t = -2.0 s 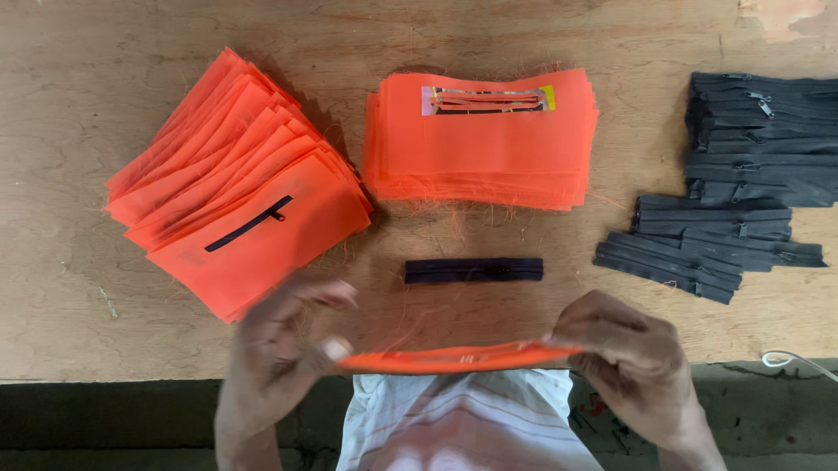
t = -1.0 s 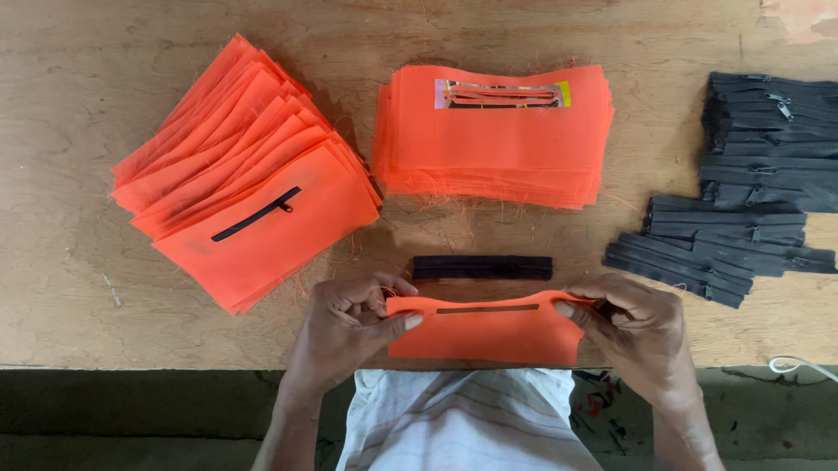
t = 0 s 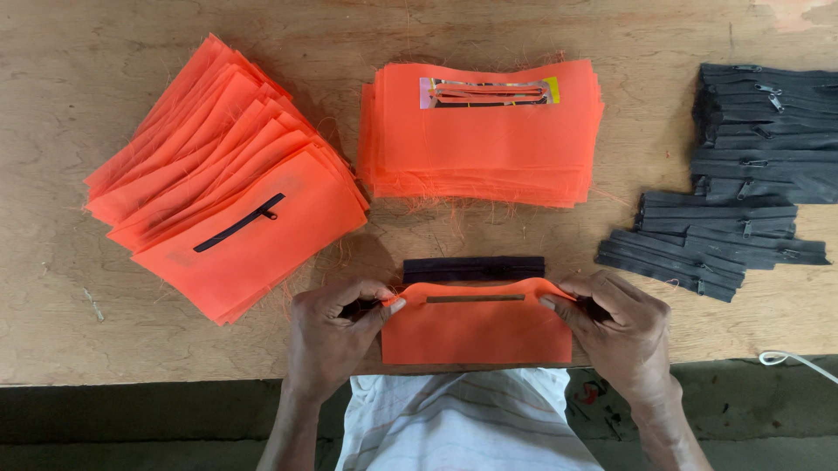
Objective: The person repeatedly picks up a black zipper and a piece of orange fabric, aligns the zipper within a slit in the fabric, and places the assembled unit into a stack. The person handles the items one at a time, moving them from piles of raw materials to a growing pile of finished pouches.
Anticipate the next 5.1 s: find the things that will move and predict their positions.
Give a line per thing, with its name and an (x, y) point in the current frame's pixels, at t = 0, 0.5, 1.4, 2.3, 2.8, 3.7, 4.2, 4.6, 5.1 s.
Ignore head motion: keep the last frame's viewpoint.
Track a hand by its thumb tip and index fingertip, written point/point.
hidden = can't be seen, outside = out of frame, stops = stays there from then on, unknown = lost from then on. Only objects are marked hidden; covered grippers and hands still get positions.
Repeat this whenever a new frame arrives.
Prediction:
orange fabric piece with slit: (477, 323) (474, 325) (478, 320) (479, 309) (477, 308) (477, 303) stops
left hand: (398, 303)/(391, 297) (399, 304)/(388, 295) (398, 301)/(389, 295) (397, 293)/(388, 290) (396, 290)/(388, 288) (414, 289)/(381, 261) stops
right hand: (549, 301)/(564, 285) (546, 303)/(564, 290) (549, 301)/(567, 285) (547, 287)/(564, 274) (547, 287)/(563, 270) (540, 283)/(573, 248) (556, 280)/(582, 244) (523, 292)/(517, 276) (523, 292)/(513, 276)

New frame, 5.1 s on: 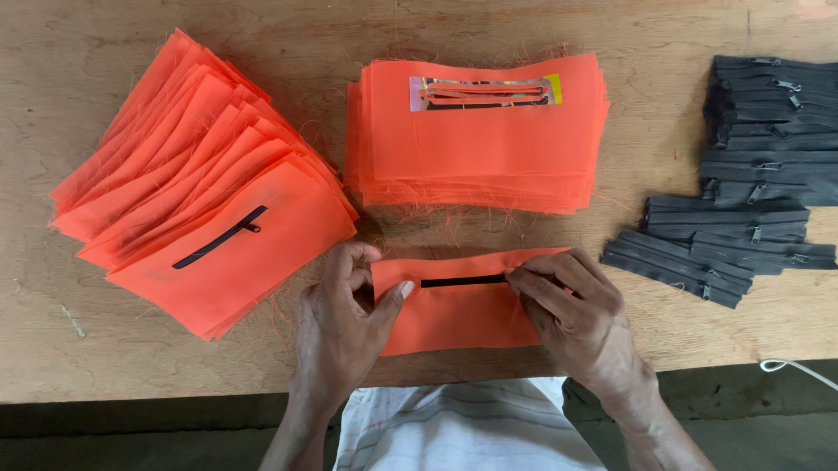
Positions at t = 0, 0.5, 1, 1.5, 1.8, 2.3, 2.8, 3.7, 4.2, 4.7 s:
orange fabric piece with slit: (474, 301) (474, 300) (471, 302) (470, 302) (467, 303) (465, 304) (462, 304) (378, 293) (426, 284) (474, 282)
black zipper: (470, 280) (468, 278) (464, 281) (462, 280) (455, 280) (446, 282) (443, 283) (361, 287) (428, 274) (491, 272)
left hand: (408, 287)/(374, 256) (407, 285)/(372, 256) (407, 285)/(373, 255) (408, 283)/(371, 255) (406, 282)/(372, 256) (405, 283)/(370, 257) (406, 277)/(367, 251) (286, 268)/(212, 245) (308, 263)/(247, 234) (474, 275)/(467, 217)
right hand: (523, 291)/(514, 275) (515, 290)/(514, 280) (487, 290)/(485, 250) (487, 293)/(483, 257) (476, 296)/(470, 260) (465, 291)/(458, 251) (466, 290)/(462, 246) (519, 279)/(519, 242) (506, 307)/(498, 277) (503, 278)/(502, 243)

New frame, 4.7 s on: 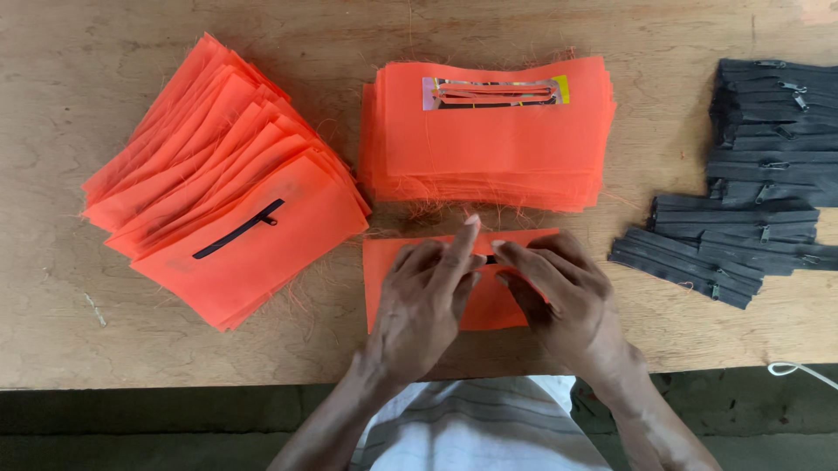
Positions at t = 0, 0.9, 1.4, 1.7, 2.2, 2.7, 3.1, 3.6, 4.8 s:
orange fabric piece with slit: (477, 281) (466, 280) (465, 284) (505, 284) (535, 296) (525, 287) (561, 254) (563, 268) (599, 238)
black zipper: (488, 259) (457, 259) (465, 262) (492, 270) (535, 285) (541, 269) (554, 249) (551, 260) (587, 227)
left hand: (477, 275)/(469, 217) (386, 267)/(370, 224) (318, 273)/(286, 266) (486, 288)/(473, 199) (527, 292)/(527, 211) (535, 265)/(525, 226) (487, 258)/(467, 229) (566, 277)/(571, 196) (536, 261)/(525, 185)
right hand: (505, 279)/(504, 243) (543, 265)/(545, 234) (535, 262)/(540, 238) (562, 274)/(580, 240) (551, 281)/(578, 198) (562, 274)/(570, 220) (619, 235)/(625, 217) (591, 260)/(598, 228) (667, 222)/(675, 198)

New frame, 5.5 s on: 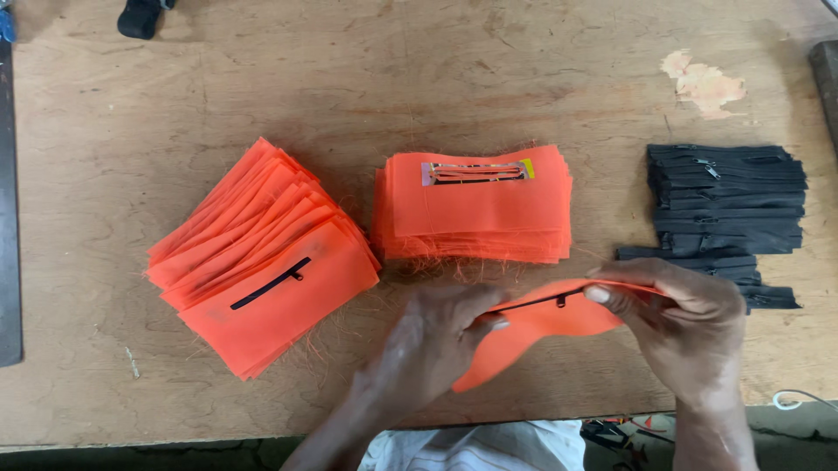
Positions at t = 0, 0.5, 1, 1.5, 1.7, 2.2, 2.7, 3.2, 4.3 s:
orange fabric piece with slit: (540, 321) (364, 322) (290, 298) (291, 289) stops
black zipper: (534, 301) (353, 315) (317, 292) (287, 273) stops
black zipper: (757, 297) (757, 297) (757, 297) (757, 297) (757, 297) (725, 289) (672, 284) (584, 283) (526, 292)
left hand: (505, 324)/(495, 308) (342, 301)/(334, 296) (289, 276)/(291, 262) (429, 268)/(411, 276) (517, 288)/(492, 295) (628, 301)/(641, 260) (658, 338)/(654, 253) (528, 257)/(522, 231) (529, 315)/(515, 296)
right hand: (590, 290)/(596, 274) (485, 306)/(485, 269) (472, 304)/(470, 274) (517, 315)/(533, 317) (601, 301)/(612, 316) (669, 292)/(672, 274) (671, 300)/(697, 266) (611, 314)/(620, 275) (553, 336)/(544, 291)

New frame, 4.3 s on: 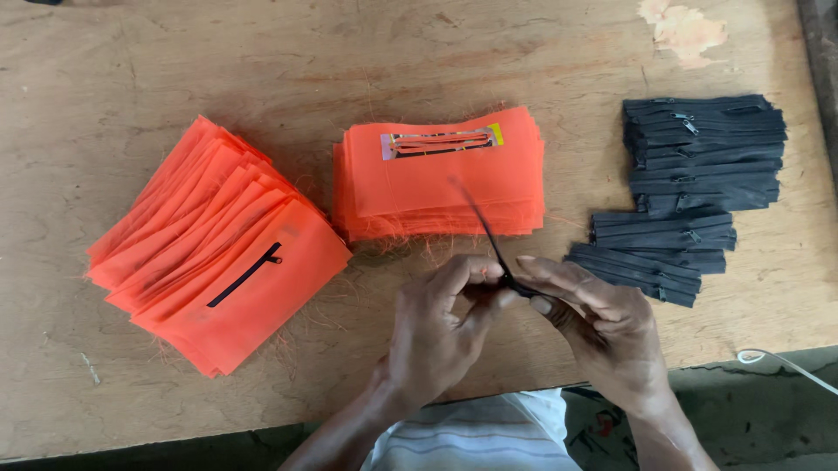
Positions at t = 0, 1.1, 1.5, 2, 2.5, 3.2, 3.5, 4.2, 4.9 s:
black zipper: (507, 272) (473, 278) (465, 279) stops
left hand: (511, 295)/(496, 278) (466, 285)/(464, 276) (455, 290)/(460, 279) (442, 286)/(454, 267) (488, 321)/(501, 296) (462, 286)/(470, 247) (468, 259)/(471, 220) (501, 204)/(504, 171) (478, 189)/(476, 182)
right hand: (538, 311)/(527, 267) (514, 270)/(527, 245) (520, 269)/(527, 244) (542, 256)/(538, 239) (502, 278)/(502, 274) (600, 227)/(591, 249) (589, 196)/(612, 165) (560, 202)/(547, 173) (545, 204)/(546, 165)

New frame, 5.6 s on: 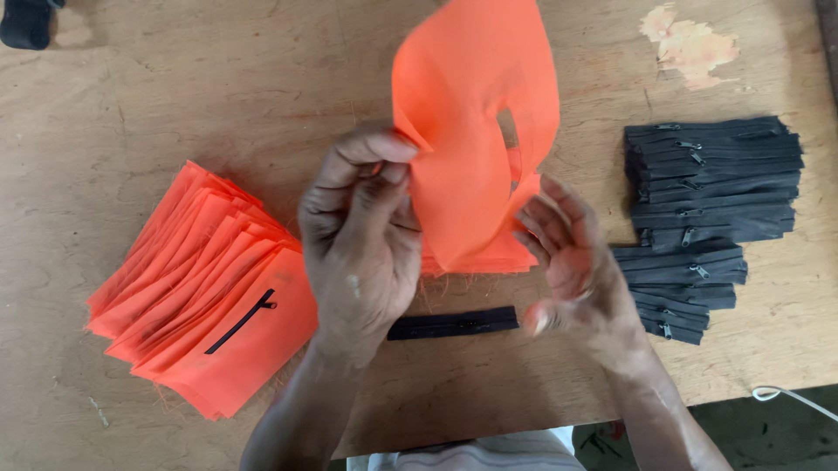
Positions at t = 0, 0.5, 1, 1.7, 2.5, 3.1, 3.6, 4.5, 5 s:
orange fabric piece with slit: (474, 131) (583, 168) (559, 279) (462, 365) (451, 356) (448, 356) (453, 353) (449, 341) (450, 341)
left hand: (394, 172)/(402, 164) (393, 149)/(341, 80) (447, 245)/(434, 230) (394, 354)/(388, 344) (384, 342)/(360, 335) (384, 341)/(367, 323) (377, 350)/(380, 334) (377, 329)/(374, 318) (380, 328)/(375, 318)
right hand: (531, 310)/(546, 180) (614, 263)/(624, 227) (646, 271)/(659, 246) (543, 339)/(542, 321) (526, 330)/(536, 315) (527, 330)/(536, 316) (528, 328)/(536, 314) (525, 316)/(535, 305) (524, 318)/(533, 302)

